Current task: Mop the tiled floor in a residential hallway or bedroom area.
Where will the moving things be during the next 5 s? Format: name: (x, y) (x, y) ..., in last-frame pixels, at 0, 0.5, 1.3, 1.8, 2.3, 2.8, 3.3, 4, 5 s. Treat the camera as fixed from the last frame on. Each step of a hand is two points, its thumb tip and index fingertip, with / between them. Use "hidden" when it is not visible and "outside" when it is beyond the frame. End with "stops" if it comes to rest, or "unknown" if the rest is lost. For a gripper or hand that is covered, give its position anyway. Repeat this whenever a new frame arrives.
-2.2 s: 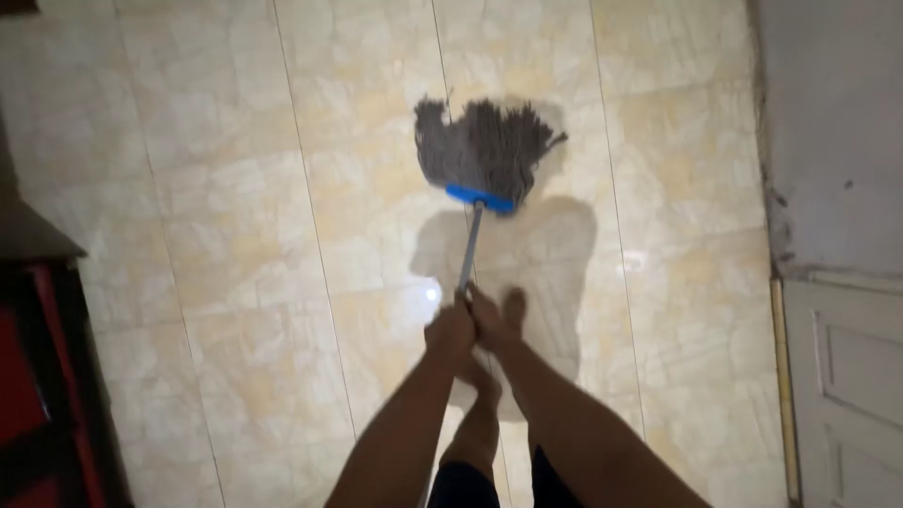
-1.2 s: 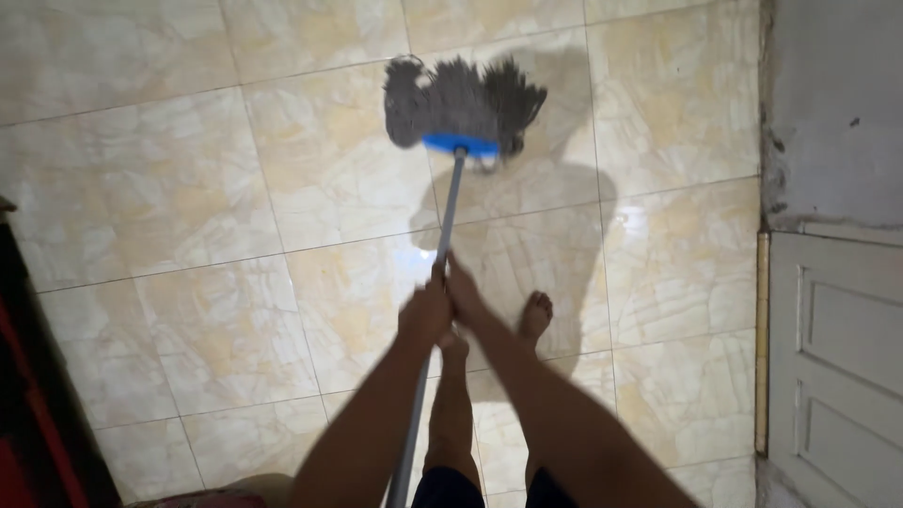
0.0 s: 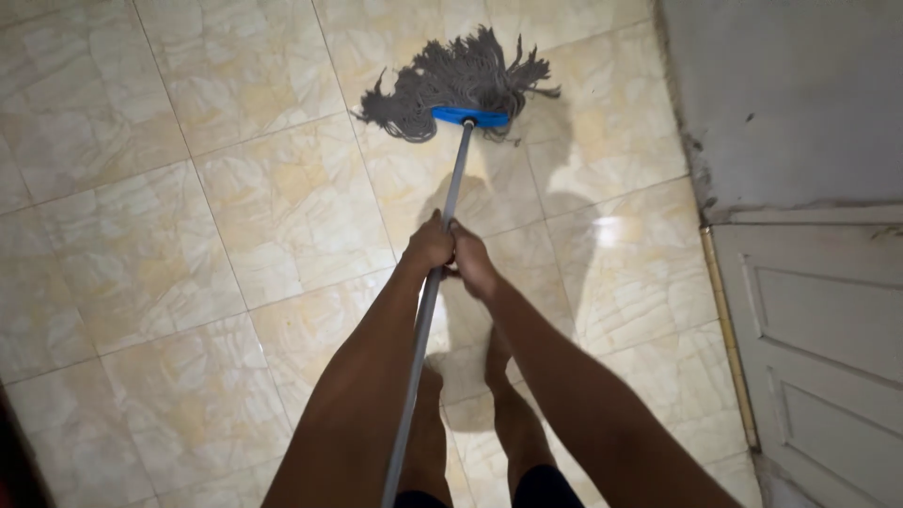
grey string mop with blue clamp: (468, 121) (473, 195) (504, 185) (560, 131) (554, 221) (648, 106) (632, 122) (623, 91) (648, 34)
left hand: (447, 236)/(435, 216) (445, 356)/(437, 323) (468, 323)/(465, 292) (516, 247)/(509, 218) (488, 351)/(462, 342) (616, 212)/(603, 189) (580, 256)/(570, 230) (571, 230)/(564, 203) (573, 186)/(580, 141)
right hand: (455, 227)/(442, 222) (443, 319)/(436, 308) (463, 306)/(461, 287) (524, 233)/(509, 222) (491, 343)/(501, 317) (583, 195)/(573, 194) (555, 230)/(558, 215) (563, 197)/(546, 198) (594, 134)/(566, 140)

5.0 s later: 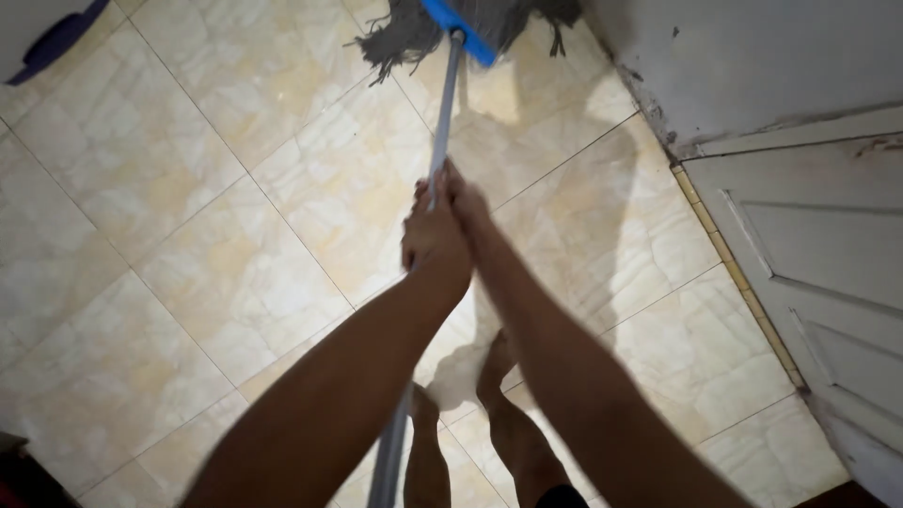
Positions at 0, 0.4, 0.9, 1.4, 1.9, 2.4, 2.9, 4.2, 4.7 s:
grey string mop with blue clamp: (457, 35) (465, 23) (446, 151) (447, 70) (435, 57) (304, 209) (267, 168) (452, 295) (469, 228)
left hand: (441, 232)/(433, 178) (456, 233)/(443, 168) (422, 351)/(412, 300) (453, 251)/(430, 185) (442, 223)/(434, 164) (323, 387)/(309, 351) (344, 277)/(323, 253) (481, 413)/(463, 378) (484, 333)/(467, 298)
right hand: (446, 166)/(421, 180) (452, 164)/(451, 144) (415, 296)/(427, 274) (443, 179)/(426, 194) (436, 155)/(426, 173) (330, 315)/(325, 324) (328, 289)/(317, 298) (470, 489)/(479, 450) (467, 415)/(478, 378)

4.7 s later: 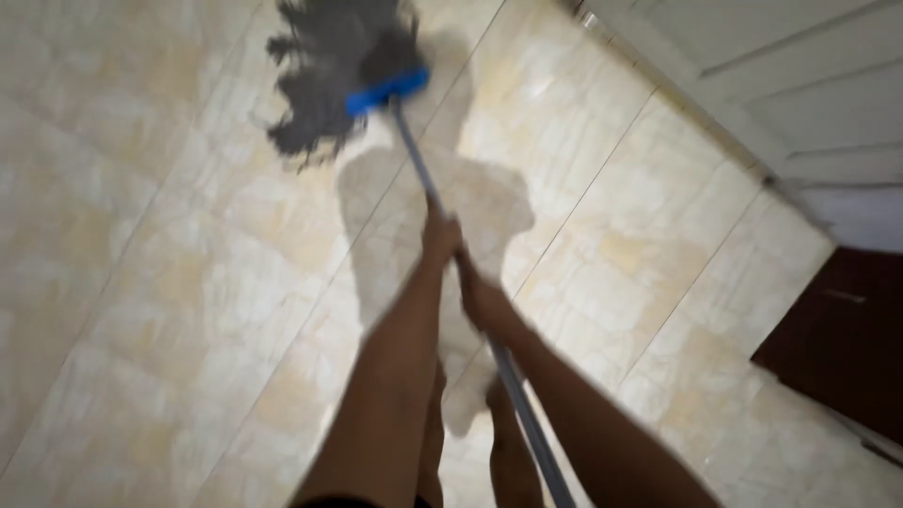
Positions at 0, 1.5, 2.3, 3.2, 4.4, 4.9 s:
grey string mop with blue clamp: (391, 97) (544, 118) (614, 153) (637, 168) (610, 250) (636, 197)
left hand: (455, 217)/(425, 191) (563, 253)/(539, 219) (598, 282)/(580, 251) (612, 295)/(598, 269) (600, 387)/(580, 353) (598, 314)/(598, 306)
right hand: (466, 281)/(462, 245) (574, 296)/(561, 289) (614, 328)/(603, 316) (636, 339)/(626, 333) (625, 442)/(613, 433) (639, 367)/(628, 363)

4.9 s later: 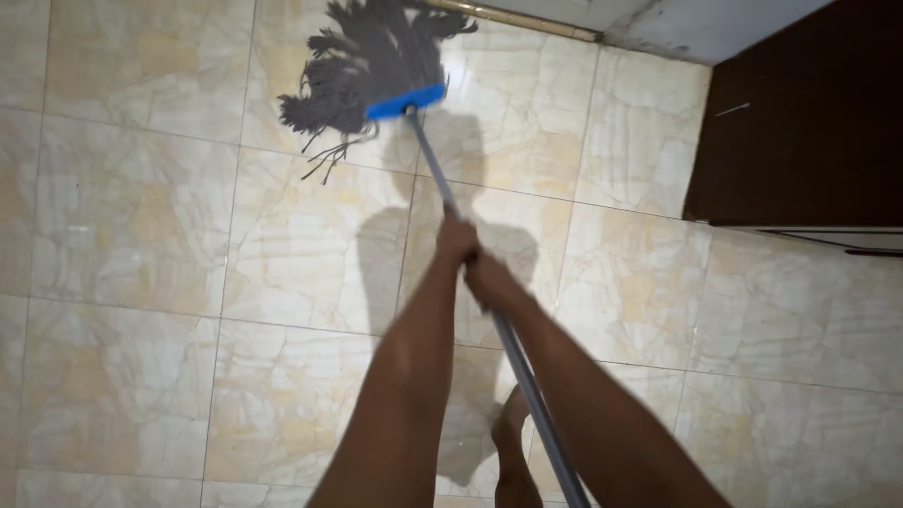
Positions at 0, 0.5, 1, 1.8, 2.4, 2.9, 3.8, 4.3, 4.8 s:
grey string mop with blue clamp: (409, 109) (429, 167) (409, 174) (343, 250) (262, 322) (301, 373) (162, 429) (230, 491) (199, 506)
left hand: (471, 243)/(468, 236) (491, 298)/(461, 275) (494, 304)/(487, 294) (464, 313)/(422, 305) (401, 345)/(366, 341) (468, 389)/(435, 391) (337, 418)/(313, 413) outside outside
right hand: (473, 269)/(470, 272) (499, 348)/(497, 338) (500, 336)/(496, 324) (482, 368)/(478, 361) (417, 408)/(407, 395) (482, 454)/(476, 428) (340, 467)/(340, 459) outside (319, 497)/(334, 497)

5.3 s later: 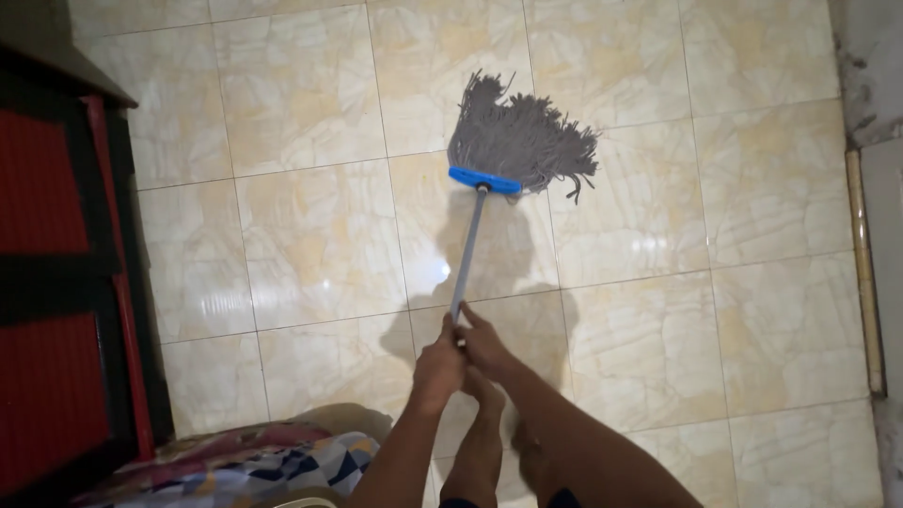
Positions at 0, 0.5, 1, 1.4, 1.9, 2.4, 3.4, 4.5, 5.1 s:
grey string mop with blue clamp: (483, 186) (494, 116) (521, 18) (512, 20) outside outside outside outside outside
left hand: (464, 349)/(448, 312) (475, 257)/(458, 224) (488, 156)/(474, 126) (457, 156)/(448, 128) (491, 76)/(494, 42) (426, 39)/(431, 15) outside outside outside
right hand: (457, 330)/(460, 301) (466, 246)/(463, 226) (478, 153)/(470, 147) (458, 150)/(451, 144) (505, 80)/(502, 55) (435, 29)/(440, 33) outside outside outside

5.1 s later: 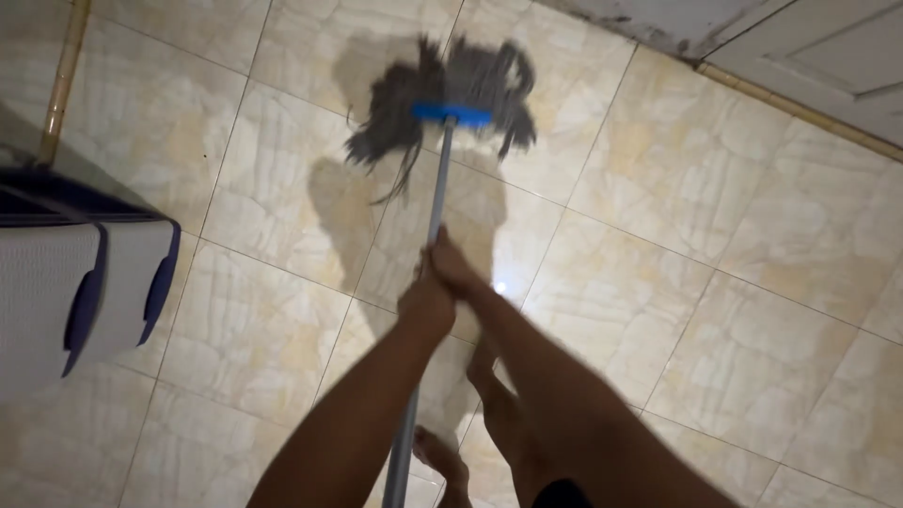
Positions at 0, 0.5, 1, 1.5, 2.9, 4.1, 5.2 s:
grey string mop with blue clamp: (450, 119) (473, 96) (408, 98) (173, 181) (24, 166) (58, 147) (60, 148)
left hand: (449, 302)/(429, 263) (463, 275)/(442, 232) (407, 255)/(400, 222) (207, 326)/(205, 294) (79, 322)/(67, 300) (114, 338)/(115, 330) (106, 327)/(126, 338)
right hand: (429, 241)/(430, 228) (459, 218)/(441, 240) (416, 211)/(418, 199) (240, 264)/(255, 243) (139, 275)/(151, 275) (158, 248)/(167, 252) (176, 233)/(188, 243)

